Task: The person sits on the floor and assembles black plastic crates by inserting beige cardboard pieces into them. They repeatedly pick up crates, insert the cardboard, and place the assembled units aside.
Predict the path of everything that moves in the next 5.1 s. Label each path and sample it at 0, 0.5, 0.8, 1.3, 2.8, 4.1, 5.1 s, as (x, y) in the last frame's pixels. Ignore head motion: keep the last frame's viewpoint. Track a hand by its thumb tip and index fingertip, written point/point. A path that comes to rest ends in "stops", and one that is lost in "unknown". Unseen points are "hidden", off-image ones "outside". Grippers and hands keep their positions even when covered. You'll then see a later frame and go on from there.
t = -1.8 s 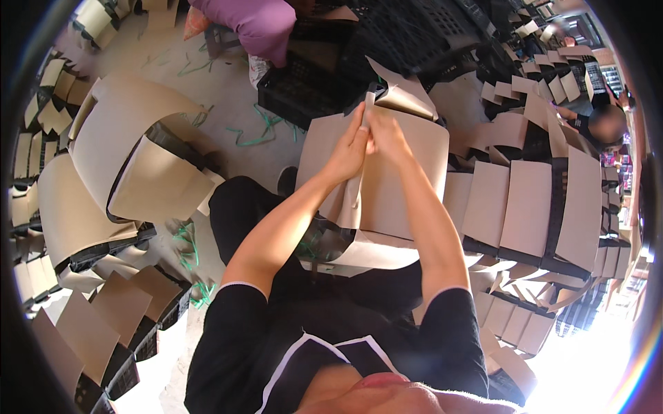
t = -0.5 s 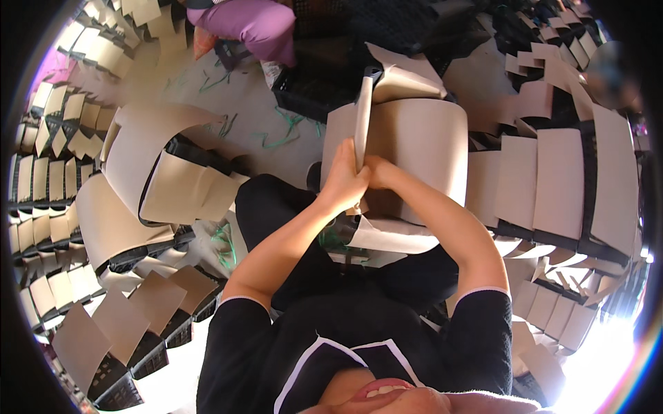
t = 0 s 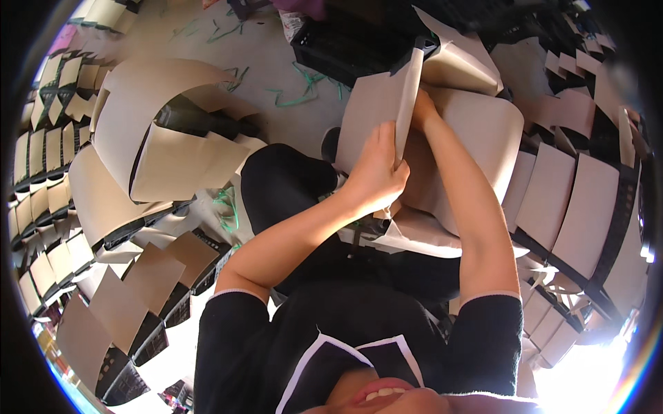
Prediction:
black crate with cardboard lining: (425, 160) (425, 160) (425, 160) (425, 160) (434, 154) (438, 166) (432, 147)
wide beige cardboard sheet: (435, 155) (450, 147) (444, 128) (430, 157) (412, 129) (429, 143) (441, 150)
left hand: (402, 159)/(398, 128) (418, 152)/(431, 130) (394, 168)/(407, 141) (389, 173)/(409, 144) (431, 174)/(441, 145) (468, 213)/(460, 209) (375, 132)/(377, 126)
right hand: (393, 103)/(393, 99) (382, 183)/(373, 173) (440, 179)/(435, 172) (448, 110)/(447, 109) (484, 176)/(472, 182) (477, 209)/(475, 202) (476, 175)/(459, 169)

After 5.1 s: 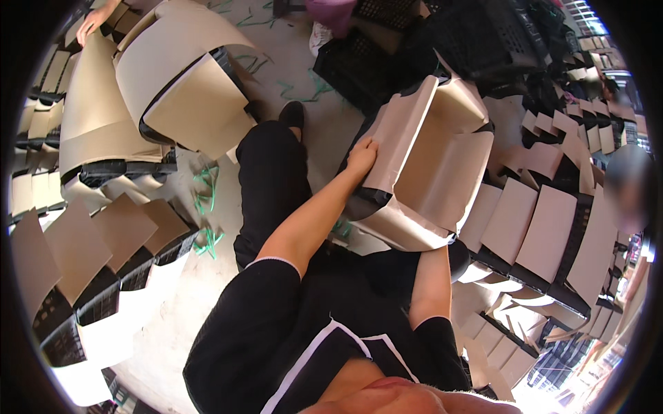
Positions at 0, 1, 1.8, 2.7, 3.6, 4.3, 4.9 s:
black crate with cardboard lining: (420, 166) (485, 218) (428, 205) (418, 197) (412, 194) stops
wide beige cardboard sheet: (425, 171) (491, 222) (430, 203) (418, 196) (371, 155) stops
black plastic crate: hidden (360, 150) (360, 150) (363, 153) (304, 15) (432, 179) (432, 197)
left hand: (374, 143)/(375, 140) (442, 177)/(450, 176) (387, 182)/(389, 179) (334, 145)/(336, 134) (201, 51)/(203, 31) (386, 173)/(389, 160) (402, 188)/(389, 177)
right hand: (452, 197)/(437, 191) (486, 256)/(475, 247) (434, 226)/(422, 222) (435, 219)/(438, 215) (407, 151)/(411, 132) (479, 192)/(466, 180) (457, 219)/(465, 207)

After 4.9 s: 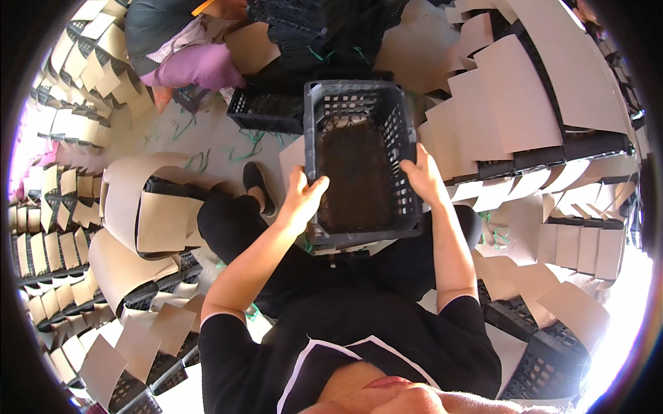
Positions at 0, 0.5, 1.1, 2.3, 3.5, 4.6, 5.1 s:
long beige cardboard strip: (126, 186) (126, 186) (126, 186) (137, 201) (190, 160) (337, 165) (378, 161)
left hand: (325, 178)/(313, 177) (332, 183)/(320, 178) (321, 186)/(313, 185) (195, 157)/(196, 155) (181, 97)/(176, 92) (272, 69)/(283, 67) (345, 134)/(336, 105)
right hand: (406, 162)/(411, 144) (411, 159)/(414, 143) (412, 162)/(413, 148) (412, 181)/(410, 169) (304, 198)/(302, 150) (394, 183)/(385, 203) (410, 220)/(410, 221)

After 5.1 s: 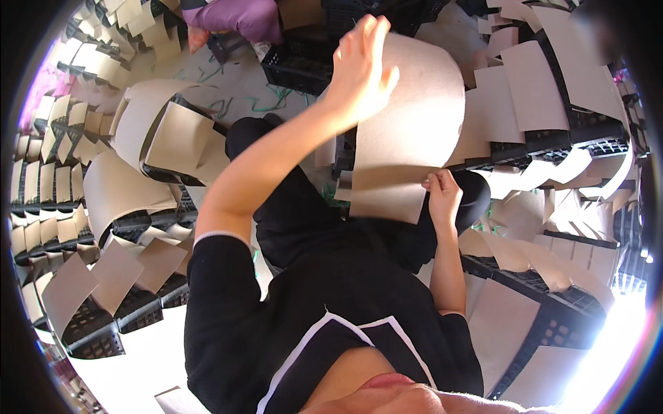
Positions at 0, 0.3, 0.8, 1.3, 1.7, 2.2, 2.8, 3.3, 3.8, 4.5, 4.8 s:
long beige cardboard strip: (406, 119) (390, 102) (392, 94) (389, 100) (385, 91) (383, 96) (383, 95) (378, 112) (376, 111) (374, 120) (377, 113)
left hand: (397, 67)/(394, 42) (385, 163)/(399, 135) (389, 169)/(403, 138) (359, 157)/(362, 149) (356, 165)/(357, 158) (374, 163)/(373, 164) (368, 167)/(370, 163) (363, 177)/(383, 166) (384, 176)/(398, 174) (360, 99)/(360, 80) (368, 94)/(365, 80)
right hand: (431, 175)/(430, 177) (419, 172)/(418, 173) (417, 171)/(416, 173) (417, 165)/(415, 156) (393, 165)/(391, 159) (393, 177)/(391, 171) (385, 179)/(388, 171) (377, 108)/(375, 100) (377, 94)/(373, 85) (381, 97)/(383, 92) (380, 80)/(374, 73)

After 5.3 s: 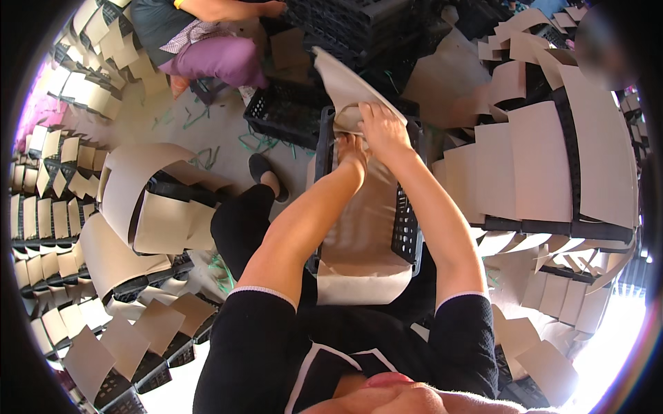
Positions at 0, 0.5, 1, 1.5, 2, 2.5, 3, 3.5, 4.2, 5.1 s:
long beige cardboard strip: (365, 202) (365, 197) (366, 195) (359, 206) (369, 202) (375, 199) (379, 202) (378, 198) hidden (379, 202)
left hand: (358, 167)/(366, 150) (343, 124)/(353, 103) (356, 122)/(358, 110) (352, 124)/(352, 115) (288, 181)/(286, 165) (164, 266)/(161, 264) (160, 261)/(161, 260) (166, 261)/(166, 259) (164, 261)/(165, 262) (140, 273)/(143, 274)
right hand: (365, 126)/(364, 106) (367, 122)/(368, 105) (380, 123)/(389, 114) (399, 125)/(406, 117) (371, 119)/(383, 104) (380, 118)/(380, 93) stops

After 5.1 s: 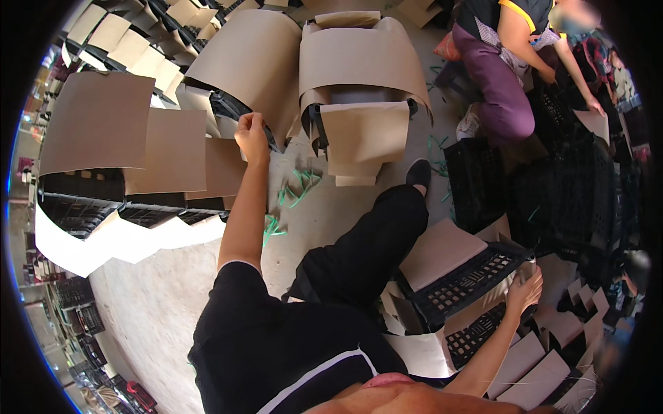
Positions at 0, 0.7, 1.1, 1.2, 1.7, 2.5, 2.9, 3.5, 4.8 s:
black plastic crate: (471, 300) (462, 318) stops
long beige cardboard strip: (471, 313) (445, 358) stops
wide beige cardboard sheet: (249, 64) (307, 57) (563, 286) (549, 344) (533, 370) (503, 318) (503, 320) (512, 329) (519, 332)
left hand: (258, 114)/(260, 116) (380, 68)/(384, 71) (541, 372)/(538, 371) (521, 402)/(521, 400) (489, 321)/(513, 307) (474, 308)/(494, 282) (475, 302)/(495, 273) (471, 296)/(495, 273) (513, 258)/(507, 250)
right hand: (521, 275)/(539, 265) (486, 277)/(502, 257) (472, 338)/(522, 297) (493, 338)/(522, 316) (502, 399)/(511, 388) (482, 407)/(484, 405) (481, 394)/(483, 392) (466, 393)/(453, 392) (439, 308)/(432, 326)

